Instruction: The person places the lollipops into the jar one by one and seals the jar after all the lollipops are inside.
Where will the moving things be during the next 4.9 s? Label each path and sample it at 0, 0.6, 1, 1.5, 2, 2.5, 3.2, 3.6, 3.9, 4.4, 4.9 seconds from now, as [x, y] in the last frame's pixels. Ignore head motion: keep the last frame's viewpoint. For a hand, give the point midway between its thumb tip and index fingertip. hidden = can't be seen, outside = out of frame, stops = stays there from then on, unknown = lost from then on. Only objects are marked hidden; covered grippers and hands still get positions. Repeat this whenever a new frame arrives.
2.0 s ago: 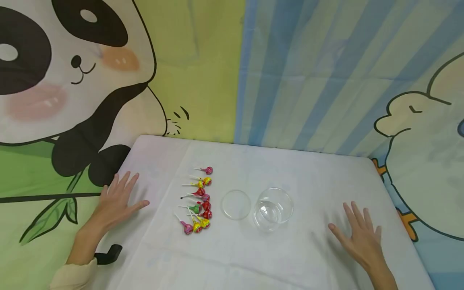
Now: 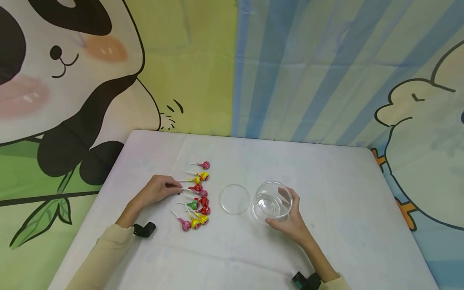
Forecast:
red lollipop: [196, 188] [197, 173] [226, 175] [258, 190] [268, 196] [278, 200] [283, 205] [281, 210] [278, 212] stops
left hand: [179, 191] [178, 180] [206, 180] [236, 186] [249, 188] [264, 192] [278, 198] [284, 206] [284, 212] [280, 211] [280, 208]

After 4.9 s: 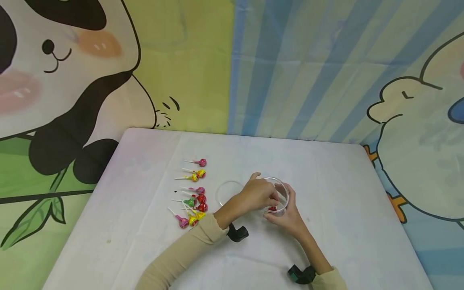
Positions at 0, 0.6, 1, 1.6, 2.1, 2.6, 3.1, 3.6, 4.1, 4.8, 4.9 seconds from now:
pink lollipop: [182, 222] [182, 222] [182, 222] [182, 222] [182, 222] [182, 223] [180, 218] [206, 202] [244, 191] [265, 193] [266, 194]
left hand: [277, 204] [207, 200] [161, 214] [155, 214] [165, 213] [161, 219] [157, 218] [181, 202] [221, 190] [245, 191] [247, 191]

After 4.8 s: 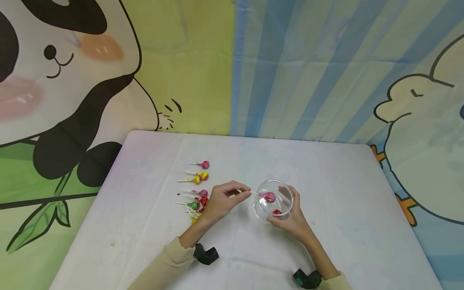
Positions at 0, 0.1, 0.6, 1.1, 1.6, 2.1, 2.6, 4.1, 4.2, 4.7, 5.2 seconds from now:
pink lollipop: [268, 197] [269, 198] [275, 202] [275, 207] [274, 208] [277, 210] [278, 211] [265, 208] stops
left hand: [248, 194] [250, 194] [260, 198] [263, 201] [266, 202] [272, 209] [278, 209] [208, 216] [200, 218] [180, 216] [177, 190]

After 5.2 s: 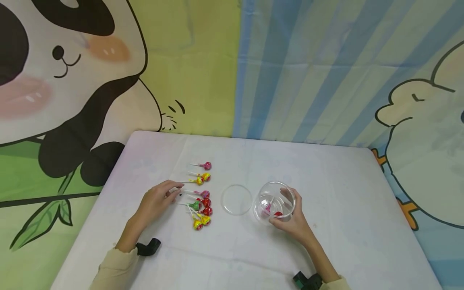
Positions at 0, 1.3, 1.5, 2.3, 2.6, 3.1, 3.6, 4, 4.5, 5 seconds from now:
pink lollipop: [204, 194] [199, 189] [204, 177] [267, 196] [277, 208] [280, 211] [280, 211] [278, 211] [275, 211] hidden
left hand: [179, 191] [183, 185] [183, 177] [249, 189] [268, 201] [277, 206] stops

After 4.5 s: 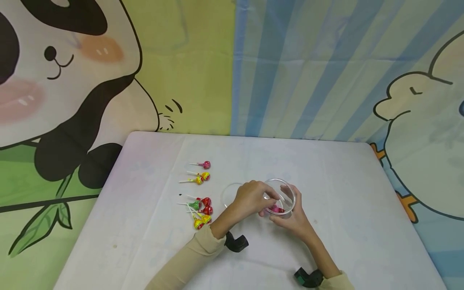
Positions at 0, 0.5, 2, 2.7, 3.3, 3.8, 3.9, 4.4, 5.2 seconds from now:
green lollipop: [195, 205] [195, 205] [195, 205] [192, 203] [195, 200] [216, 185] [219, 183] [240, 180] [271, 196]
left hand: [276, 201] [277, 201] [173, 207] [177, 206] [180, 206] [203, 193] [207, 191] [227, 187] [256, 188]

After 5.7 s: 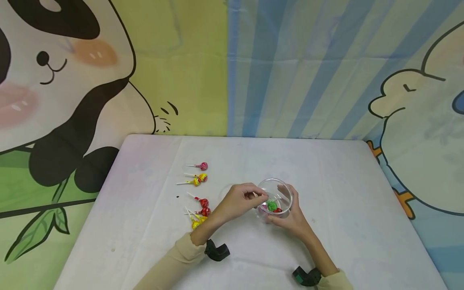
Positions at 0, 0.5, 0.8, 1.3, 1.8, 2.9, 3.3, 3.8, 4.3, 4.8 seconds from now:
left hand: [265, 200] [273, 206] [275, 207] [275, 207] [276, 206] [211, 250] [183, 220] [184, 210] [180, 216] [181, 219]

